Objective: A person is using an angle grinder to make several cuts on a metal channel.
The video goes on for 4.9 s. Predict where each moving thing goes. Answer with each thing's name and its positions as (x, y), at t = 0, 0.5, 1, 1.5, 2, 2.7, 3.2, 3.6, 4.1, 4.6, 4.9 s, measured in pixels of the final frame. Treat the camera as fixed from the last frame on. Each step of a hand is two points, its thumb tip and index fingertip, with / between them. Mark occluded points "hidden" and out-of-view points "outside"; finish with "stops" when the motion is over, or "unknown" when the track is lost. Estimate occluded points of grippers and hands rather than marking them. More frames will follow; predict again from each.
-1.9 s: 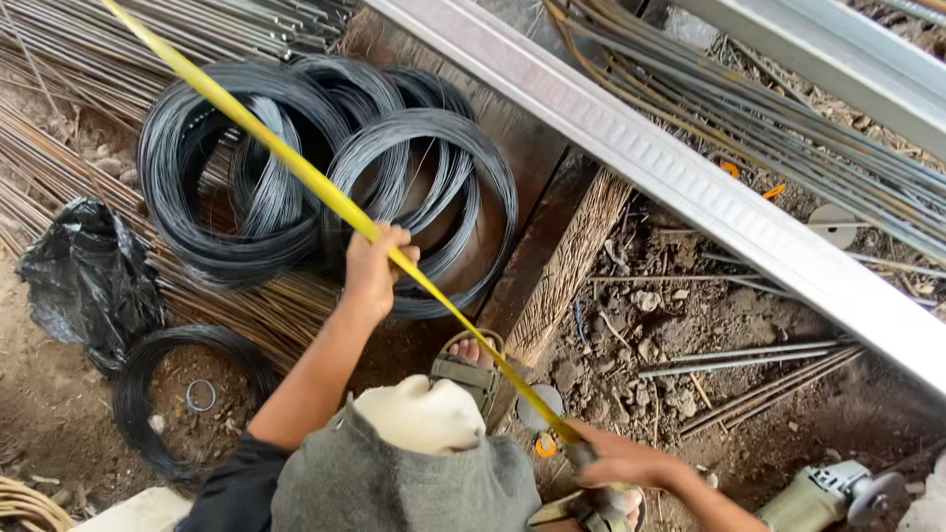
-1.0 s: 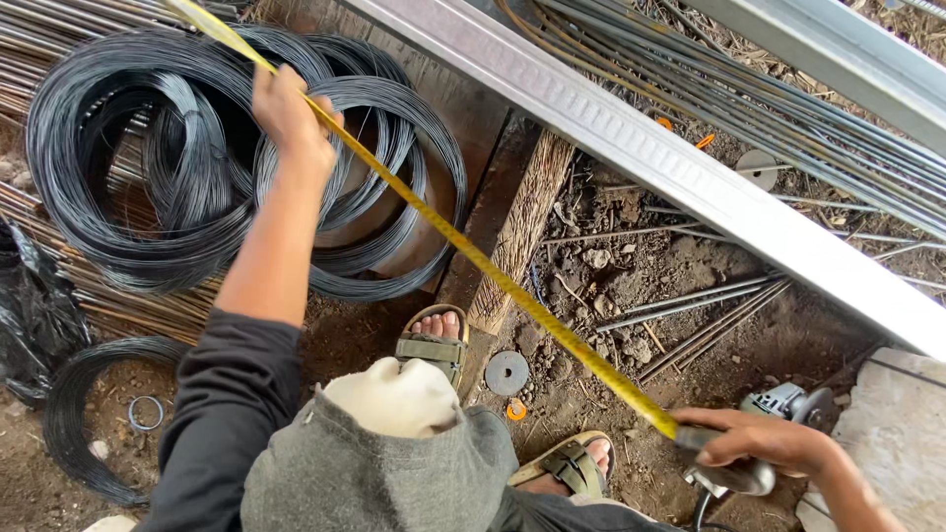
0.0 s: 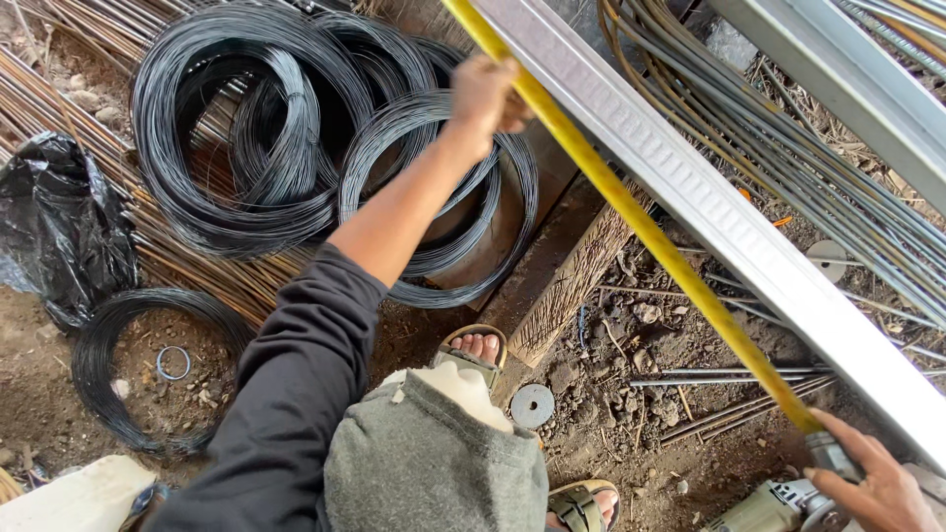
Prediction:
yellow tape measure: (832, 455) (863, 396) (879, 380) (920, 407) (906, 407) (802, 301) (802, 309) (804, 318) (795, 276) (914, 295) (882, 298)
silver metal channel: (673, 166) (673, 166) (673, 166) (673, 166) (721, 200) (595, 161) (581, 163) (619, 173) (590, 155) (596, 142) (565, 136)
left hand: (515, 75)/(521, 75) (533, 64)/(544, 67) (542, 52)/(549, 62) (645, 257)/(728, 185) (669, 235)/(723, 196) (385, 43)/outside (376, 45)/outside (560, 191)/(610, 142) (471, 140)/(514, 71) (436, 124)/(469, 48) (369, 101)/(416, 4)
right hand: (808, 478)/(815, 413) (830, 419)/(842, 360) (841, 398)/(844, 347) (886, 427)/(882, 378) (889, 422)/(883, 379) (813, 323)/(791, 272) (798, 328)/(780, 283) (801, 333)/(781, 290) (803, 298)/(787, 246) (908, 316)/(879, 261) (885, 318)/(855, 260)

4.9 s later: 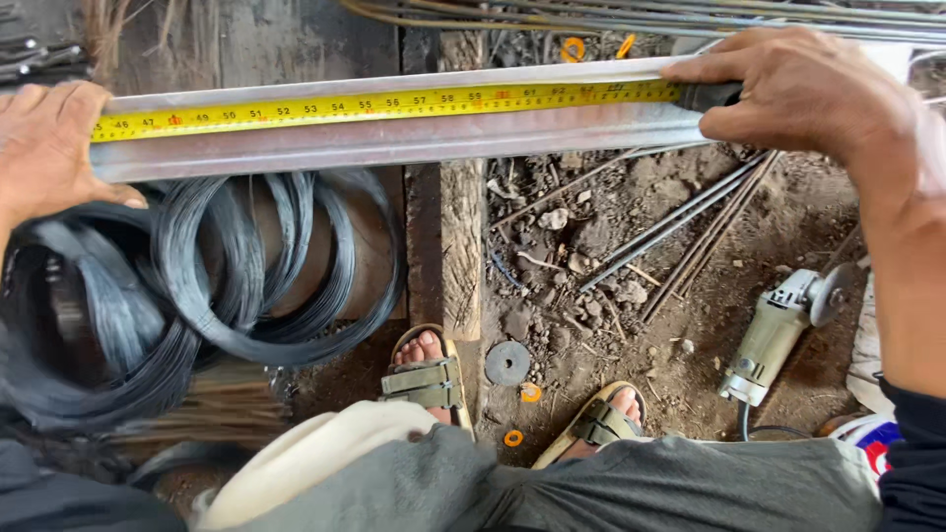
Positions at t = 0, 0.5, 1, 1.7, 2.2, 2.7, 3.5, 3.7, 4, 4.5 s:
yellow tape measure: (709, 95) (594, 95) (609, 90) (673, 70) (730, 63) (821, 60) (838, 67) (824, 62) (821, 65) (838, 58)
silver metal channel: (340, 126) (304, 103) (318, 118) (340, 113) (353, 97) (364, 98) (371, 104) (363, 104) (359, 105) (356, 99)
left hand: (148, 219)/(107, 102) (123, 169)/(103, 74) (129, 175)/(123, 89) (131, 181)/(130, 70) (321, 64)/(301, 64) (536, 141)/(536, 61) (677, 44)/(632, 58) (656, 66)/(618, 89) (641, 74)/(607, 84) (614, 43)/(606, 15)
right hand: (712, 121)/(662, 73) (585, 118)/(561, 81) (600, 106)/(567, 67) (672, 84)/(632, 48) (738, 89)/(691, 49) (805, 97)/(783, 46) (822, 98)/(792, 55) (814, 91)/(776, 51) (810, 94)/(779, 52) (846, 92)/(805, 42)

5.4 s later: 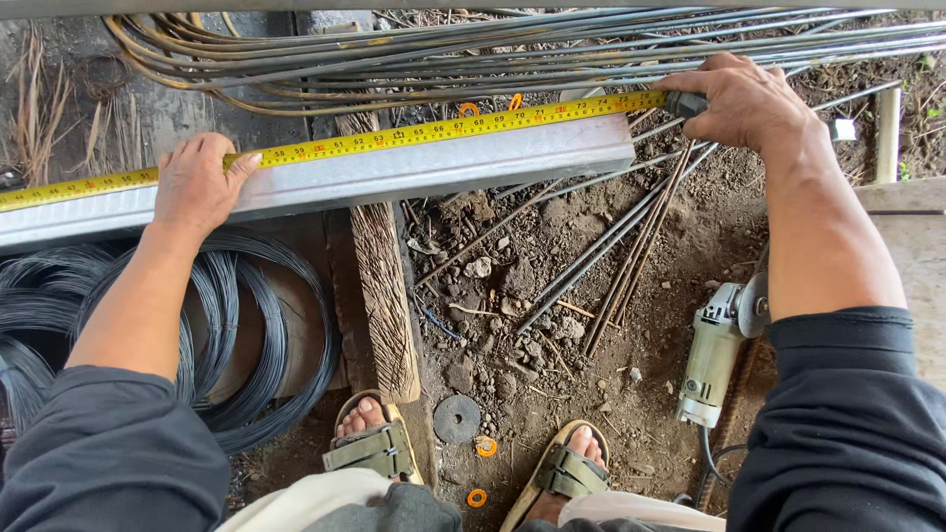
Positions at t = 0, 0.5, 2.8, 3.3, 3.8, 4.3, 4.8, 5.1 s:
yellow tape measure: (686, 103) (687, 103) (397, 323) (472, 335) (544, 308) (536, 331) (537, 267) (579, 287)
silver metal channel: (266, 180) (266, 180) (251, 258) hidden hidden hidden hidden hidden
left hand: (256, 163)/(232, 164) (259, 161)/(231, 167) (59, 248)/(75, 270) (170, 375)/(124, 352) (269, 344)/(269, 349) (322, 303)/(313, 317) (470, 399)/(465, 402) (392, 360)/(386, 334)
right hand: (692, 138)/(657, 90) (688, 138)/(658, 88) (495, 314)/(462, 250) (341, 285)/(297, 233) (526, 370)/(540, 303) (543, 392)/(499, 335) (516, 320)/(519, 270) (576, 329)/(558, 283)

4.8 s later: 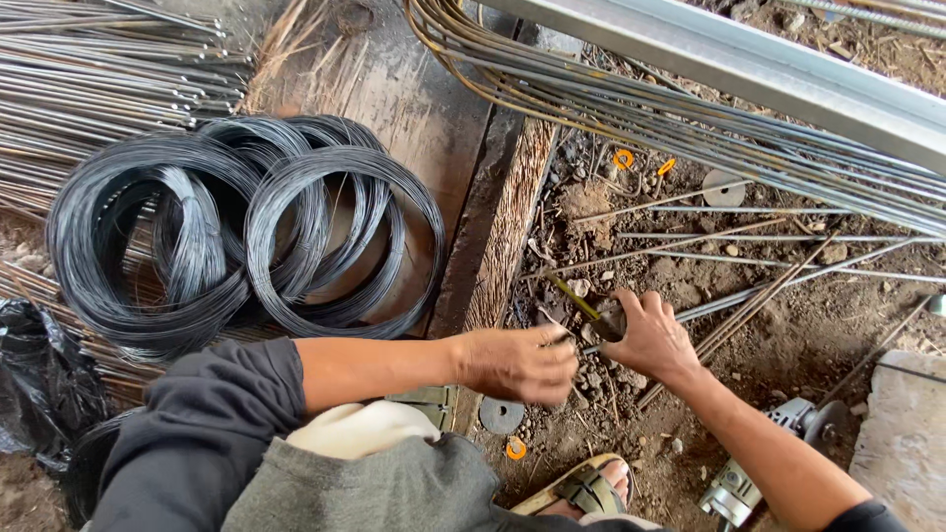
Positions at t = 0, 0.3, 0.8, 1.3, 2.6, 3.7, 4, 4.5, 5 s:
yellow tape measure: (615, 319) (641, 355) (517, 359) (518, 359) (532, 376) (569, 383) (570, 379) (569, 377) (562, 354)
left hand: (563, 390)/(560, 389) (481, 336)/(486, 312) (534, 334)/(525, 351) (526, 348)/(521, 371) (518, 358)/(508, 368) (499, 295)/(497, 309) (498, 288)/(497, 299) (502, 292)/(500, 307) (520, 385)/(534, 347)
right hand: (600, 350)/(617, 309) (643, 384)/(640, 338) (530, 393)/(537, 356) (537, 385)/(545, 357) (547, 415)/(522, 367) (556, 415)/(545, 352) (550, 426)/(544, 355) (557, 425)/(544, 362) (562, 367)/(552, 337)

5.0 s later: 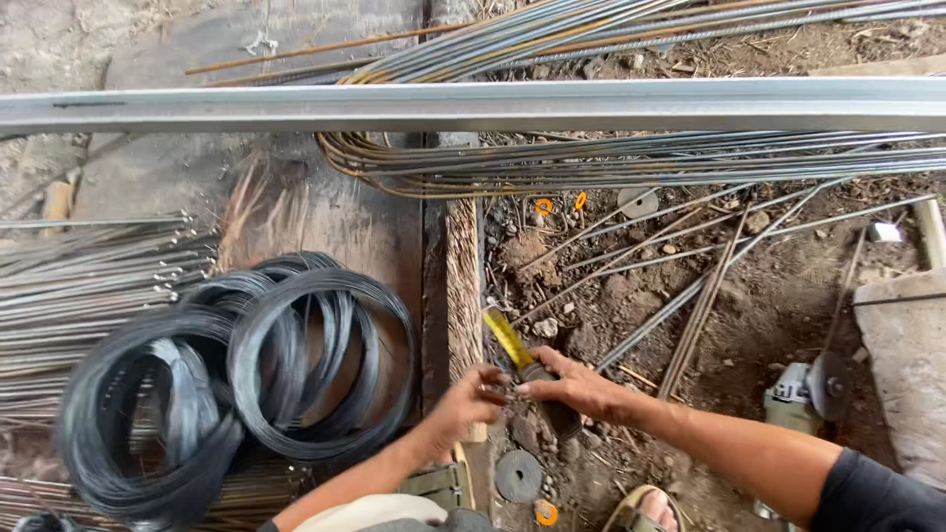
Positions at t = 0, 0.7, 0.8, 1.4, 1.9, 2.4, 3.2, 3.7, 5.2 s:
yellow tape measure: (547, 390) (516, 391) (514, 389) (498, 408) (490, 424) (490, 422) (465, 428) (440, 306) (435, 96)
left hand: (499, 425)/(506, 387) (534, 419)/(531, 378) (536, 420)/(533, 379) (519, 403)/(520, 384) (516, 412)/(518, 400) (516, 413)/(521, 398) (485, 452)/(502, 414) (392, 341)/(413, 301) (452, 116)/(459, 96)
right hand: (525, 393)/(519, 372) (499, 377)/(512, 370) (499, 377)/(511, 374) (518, 369)/(511, 380) (516, 387)/(507, 395) (518, 382)/(511, 398) (546, 353)/(538, 371) outside (821, 134)/(813, 147)

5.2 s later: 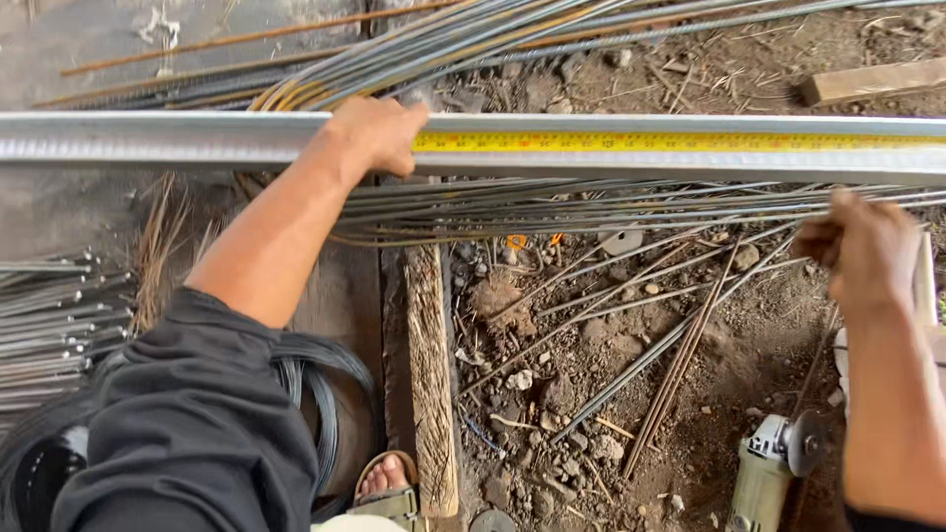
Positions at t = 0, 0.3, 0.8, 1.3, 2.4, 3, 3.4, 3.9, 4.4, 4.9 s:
yellow tape measure: (378, 142) (307, 142) (291, 150) (276, 146) (252, 207) (278, 162) (260, 157) (260, 152) (272, 143) (264, 161)
left hand: (401, 168)/(410, 138) (346, 200)/(345, 148) (329, 173)/(321, 172) (320, 166)/(316, 162) (258, 216)/(291, 211) (334, 185)/(330, 143) (319, 166)/(309, 154) (319, 171)/(307, 159) (313, 175)/(298, 155) (314, 154)/(308, 152)
right hand: (831, 199)/(821, 212) (668, 384)/(670, 380) (634, 191)/(623, 206) (677, 153)/(669, 167) (663, 218)/(635, 247) (609, 174)/(600, 183) (608, 286)/(610, 289) (720, 500)/(780, 529) (707, 504)/(780, 521) (712, 496)/(749, 490)

